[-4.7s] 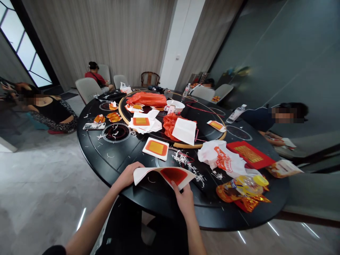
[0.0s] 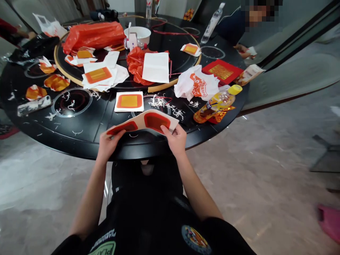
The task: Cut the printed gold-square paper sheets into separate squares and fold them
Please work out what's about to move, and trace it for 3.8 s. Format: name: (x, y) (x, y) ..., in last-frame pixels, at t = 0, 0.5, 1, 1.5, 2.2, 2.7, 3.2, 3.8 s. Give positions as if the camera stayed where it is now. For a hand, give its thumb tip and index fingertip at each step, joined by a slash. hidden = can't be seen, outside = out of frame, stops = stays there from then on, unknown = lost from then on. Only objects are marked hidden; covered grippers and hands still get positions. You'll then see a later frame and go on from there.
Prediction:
white paper sheet with gold squares: (142, 123) (144, 149) (143, 141) (137, 144) (147, 151) (146, 141) stops
left hand: (124, 131)/(124, 129) (119, 154)/(125, 147) (120, 148)/(120, 146) (128, 155)/(137, 146) (135, 156)/(137, 156) (136, 151)/(131, 158) (138, 150)/(130, 157) (135, 148)/(131, 157)
right hand: (161, 126)/(162, 122) (169, 149)/(163, 145) (165, 140)/(167, 143) (157, 163)/(148, 164) (160, 151)/(158, 153) (161, 144)/(164, 153) (161, 142)/(164, 151) (163, 142)/(164, 149)

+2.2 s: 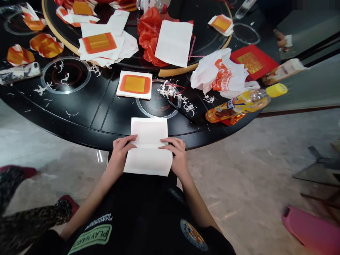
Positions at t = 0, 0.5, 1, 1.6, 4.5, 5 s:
white paper sheet with gold squares: (149, 146) (149, 134) (149, 133) (150, 133) (140, 129) (140, 129)
left hand: (134, 149)/(137, 150) (137, 144)/(130, 151) (138, 143)/(129, 149) (136, 140)/(130, 149) (144, 138)/(133, 139) (142, 143)/(149, 136)
right hand: (163, 148)/(160, 149) (164, 140)/(167, 150) (165, 138)/(167, 147) (167, 137)/(167, 145) unknown

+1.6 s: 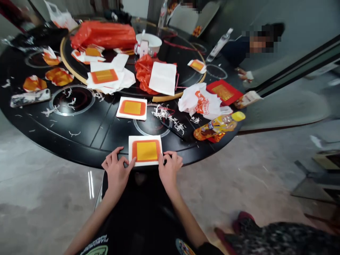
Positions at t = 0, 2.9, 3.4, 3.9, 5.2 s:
white paper sheet with gold squares: (146, 150) (136, 147) (137, 147) (146, 151) (146, 153)
left hand: (132, 158)/(127, 167) (140, 155)/(130, 157) (139, 161)/(145, 154) (136, 173)/(145, 161) (139, 170)/(144, 162)

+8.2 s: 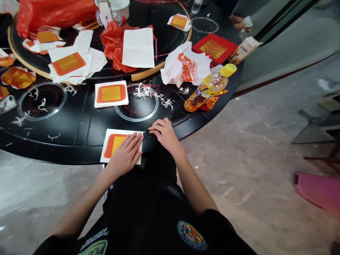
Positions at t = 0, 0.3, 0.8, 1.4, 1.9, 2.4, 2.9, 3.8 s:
thin black craft knife: (149, 134) (148, 132) (147, 132) (134, 128) (127, 128) (117, 126) (140, 113) (149, 106)
left hand: (142, 151)/(146, 135) (141, 152)/(145, 136) (141, 152)/(145, 136) (141, 152)/(144, 137) (142, 152)/(143, 139) (142, 152)/(142, 140) (142, 151)/(142, 137) (143, 152)/(142, 141)
right hand: (150, 128)/(147, 130) (150, 128)/(146, 131) (147, 127)/(144, 130) (135, 125)/(131, 129) (126, 124)/(123, 129) (116, 124)/(114, 128) (137, 112)/(137, 111) (128, 140)/(118, 124)

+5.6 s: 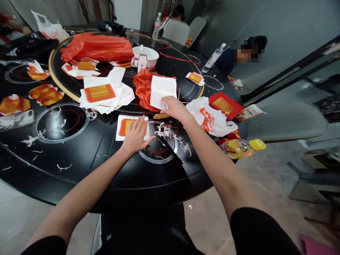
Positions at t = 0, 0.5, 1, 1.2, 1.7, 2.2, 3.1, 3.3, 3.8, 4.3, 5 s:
white paper sheet with gold squares: (163, 91) (164, 90) (193, 147) (182, 176) (154, 204) (152, 196) (158, 192) (183, 218) (169, 238) (155, 205) (148, 180)
left hand: (155, 137)/(150, 121) (152, 132)/(149, 127) (153, 149)/(148, 125) (155, 174)/(150, 166) (126, 197)/(128, 181) (136, 216)/(146, 205) (135, 195)/(136, 192) (125, 194)/(115, 179) (133, 229)/(157, 213) (133, 206)/(144, 204) (136, 195)/(132, 203)
right hand: (162, 111)/(159, 102) (164, 104)/(161, 105) (231, 160)/(231, 155) (219, 181)/(218, 175) (171, 237)/(160, 237) (178, 230)/(169, 235) (193, 200)/(194, 201) (220, 240)/(227, 249) outside (183, 235)/(178, 227) (166, 180)/(168, 185)

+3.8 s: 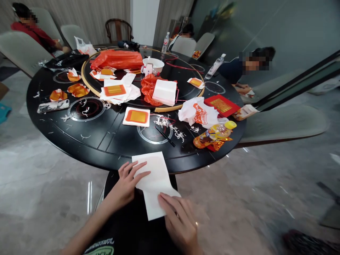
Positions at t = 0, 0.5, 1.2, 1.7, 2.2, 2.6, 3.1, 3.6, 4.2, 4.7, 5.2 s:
white paper sheet with gold squares: (155, 183) (148, 165) (146, 151) (145, 150) (146, 150) (145, 151) (145, 153) (145, 152) (145, 161) (137, 165) (137, 155)
left hand: (130, 183)/(149, 170) (132, 168)/(140, 166) (135, 160)/(132, 166) (135, 158)/(131, 165) (134, 159)/(130, 166) (135, 160)/(130, 165) (156, 177)/(157, 159) (152, 176)/(151, 159) (139, 179)/(150, 172) (132, 149)/(137, 152) (145, 147)/(146, 146)
right hand: (171, 205)/(158, 198) (166, 183)/(160, 169) (159, 154)/(162, 161) (159, 152)/(162, 161) (160, 152)/(163, 159) (161, 152)/(164, 155) (162, 152)/(163, 153) (161, 152)/(162, 153) (161, 180)/(152, 172) (165, 143)/(161, 143) (169, 140)/(167, 141)

